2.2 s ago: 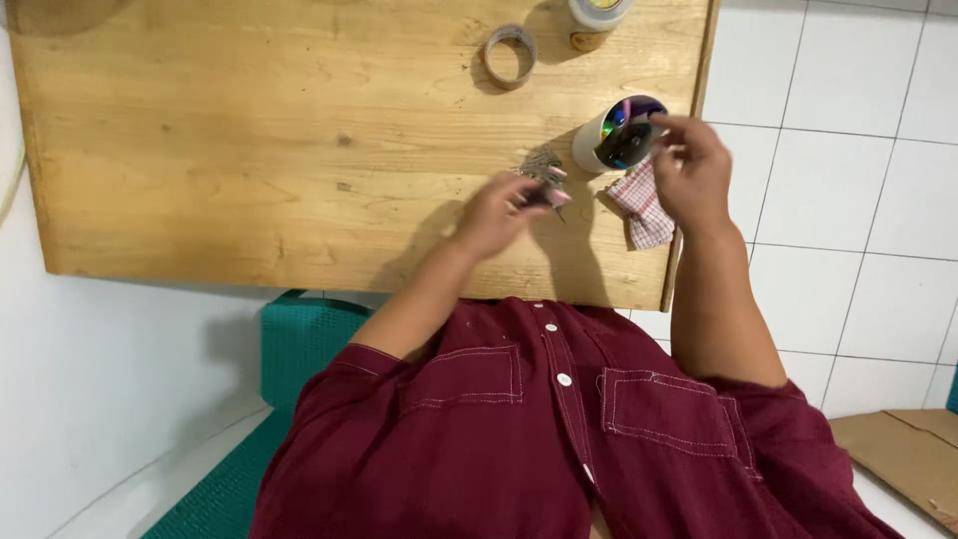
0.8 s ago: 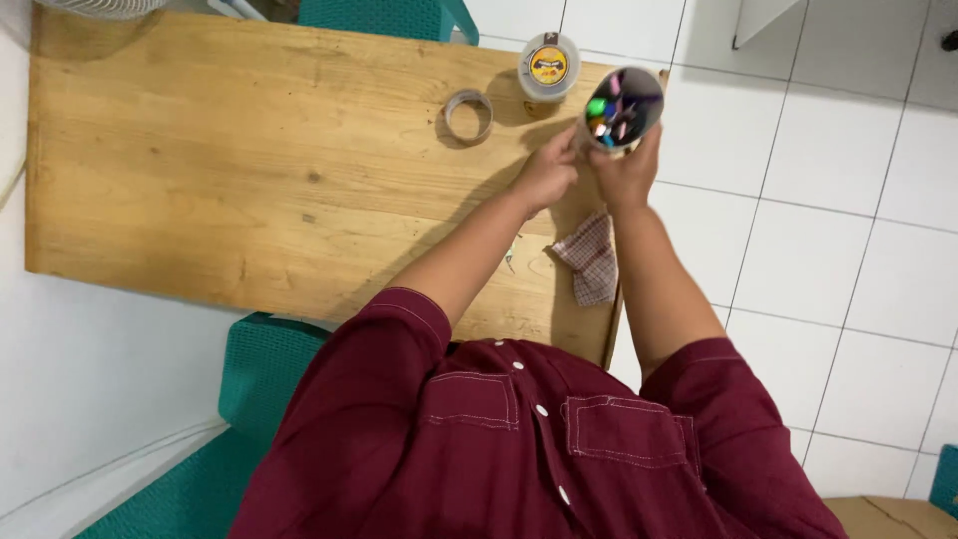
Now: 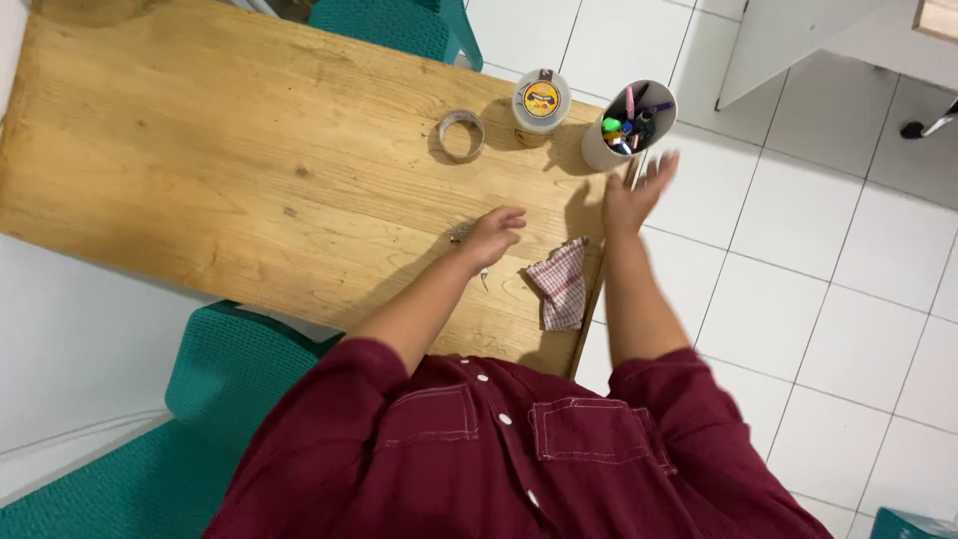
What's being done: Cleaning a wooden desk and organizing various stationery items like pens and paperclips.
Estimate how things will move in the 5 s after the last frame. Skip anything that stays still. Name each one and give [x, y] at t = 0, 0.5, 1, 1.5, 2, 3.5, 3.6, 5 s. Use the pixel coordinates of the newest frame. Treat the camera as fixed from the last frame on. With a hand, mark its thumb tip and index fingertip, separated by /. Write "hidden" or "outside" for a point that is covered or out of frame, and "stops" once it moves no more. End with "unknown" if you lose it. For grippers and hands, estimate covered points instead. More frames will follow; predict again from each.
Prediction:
clear plastic jar: [537, 118] [521, 115] [434, 259] [423, 309] [416, 293] [422, 260] stops
jar lid with yellow sticker: [542, 99] [519, 100] [448, 252] [422, 306] [418, 287] [439, 251] stops
bunch of metal paperclips: [481, 230] [481, 230] [481, 230] [481, 230] [481, 230] [470, 241] [450, 242] hidden
left hand: [515, 242]/[522, 210] [458, 247]/[464, 221] [447, 295]/[442, 239] [391, 340]/[434, 302] [393, 332]/[428, 267] [424, 290]/[403, 236] stops
right hand: [602, 174]/[669, 151] [508, 123]/[527, 58] [419, 272]/[448, 233] [424, 332]/[399, 289] [407, 328]/[401, 272] [459, 261]/[469, 245] [438, 254]/[443, 235] [472, 246]/[473, 238]

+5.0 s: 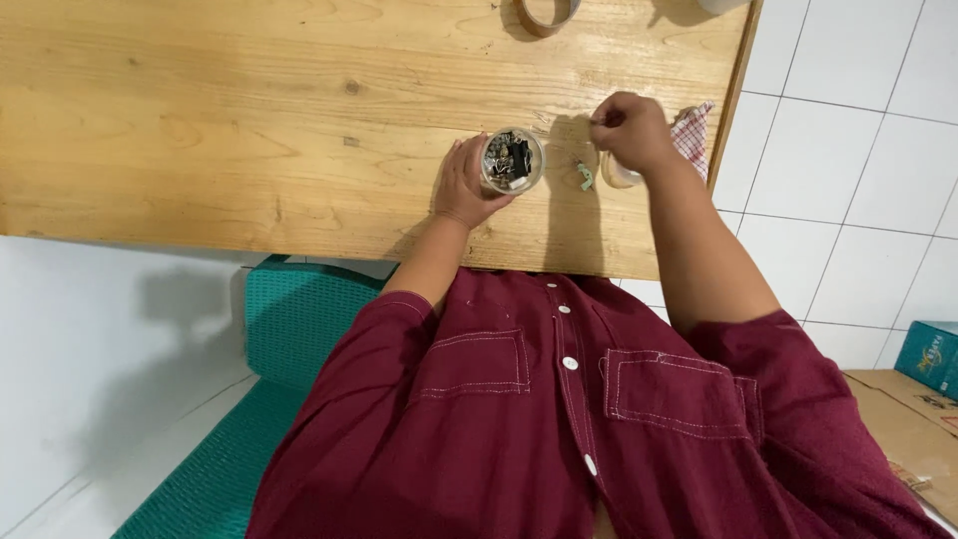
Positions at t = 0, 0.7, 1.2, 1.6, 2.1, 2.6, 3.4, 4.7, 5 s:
small green scrap: [585, 177] [585, 177] [613, 131] [607, 122] stops
right hand: [590, 135]/[593, 125] [577, 141]/[577, 130] [614, 146]/[615, 132] [579, 193]/[584, 189] [585, 151]/[585, 142] [581, 199]/[585, 201] [547, 165]/[530, 145] [551, 149]/[545, 140] [551, 142]/[547, 134]

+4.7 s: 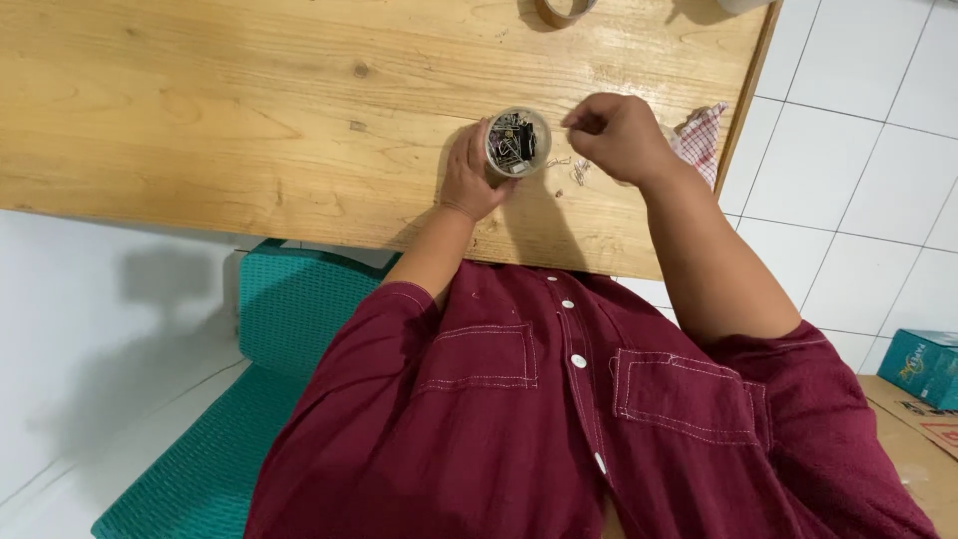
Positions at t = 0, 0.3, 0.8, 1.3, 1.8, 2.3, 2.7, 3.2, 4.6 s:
clear plastic jar: [516, 144] [515, 145] [515, 144] [518, 143] [518, 147] [519, 140] [519, 140] [519, 140] [511, 169]
jar lid with yellow sticker: [659, 152] [659, 152] [659, 152] [659, 152] [659, 152] [659, 152] [659, 152] [659, 152] [628, 175]
bunch of metal paperclips: [576, 168] [576, 168] [583, 164] [557, 131] hidden hidden hidden hidden hidden
left hand: [522, 175]/[486, 122] [525, 176]/[484, 122] [525, 175]/[485, 123] [526, 173]/[487, 120] [529, 180]/[483, 123] [542, 179]/[543, 174] [541, 198]/[534, 198] [505, 133]/[509, 117] [533, 200]/[501, 122]
right hand: [572, 141]/[567, 132] [572, 135]/[568, 126] [581, 176]/[588, 173] [555, 140]/[550, 128] [582, 175]/[590, 176] [581, 169]/[588, 168] [559, 167]/[568, 166] [557, 134]/[560, 132] [633, 197]/[637, 111]

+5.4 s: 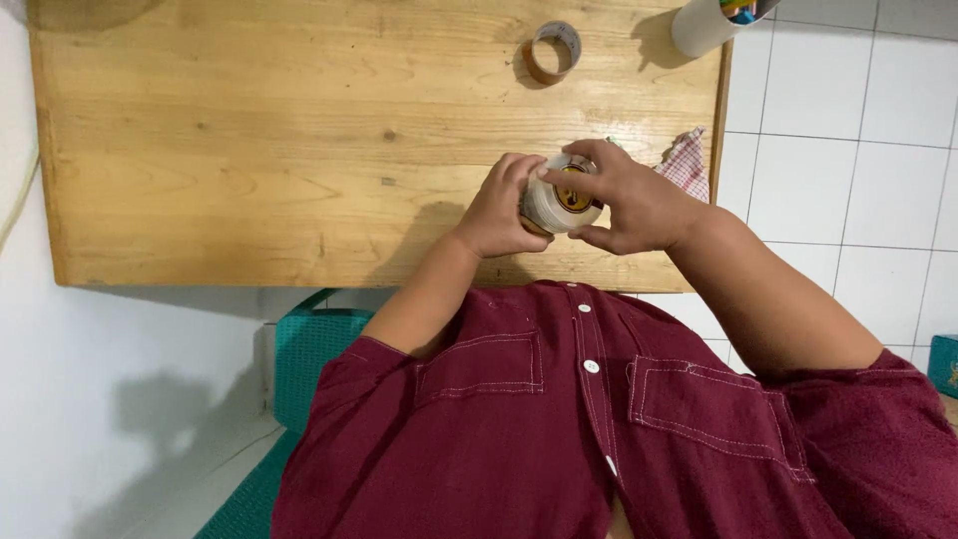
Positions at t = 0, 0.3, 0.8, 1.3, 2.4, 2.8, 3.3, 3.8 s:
white pen holder with pens: [716, 22] [716, 22] [716, 22] [716, 22] [716, 22] [716, 22] outside outside
clear plastic jar: [542, 210] [556, 205] [587, 180] [594, 206] [607, 131] [568, 51] [590, 24] [591, 33]
jar lid with yellow sticker: [569, 190] [588, 188] [611, 145] [638, 155] [625, 119] [574, 35] [596, 3] [595, 10]
brown tape roll: [551, 52] [551, 52] [551, 52] [551, 52] [551, 52] [551, 52] [551, 52] outside
red checkered cloth: [684, 166] [684, 166] [684, 166] [684, 166] [684, 166] [684, 166] [684, 166] [610, 205]
left hand: [546, 244]/[545, 167] [558, 255]/[571, 172] [609, 221]/[596, 146] [594, 242]/[611, 178] [613, 130]/[604, 90] [589, 89]/[548, 20] [568, 59]/outside [559, 39]/outside
right hand: [573, 230]/[547, 173] [569, 247]/[567, 164] [583, 165]/[588, 114] [628, 175]/[623, 143] [591, 128]/[638, 73] [689, 41]/[737, 13] outside [585, 242]/[594, 206]

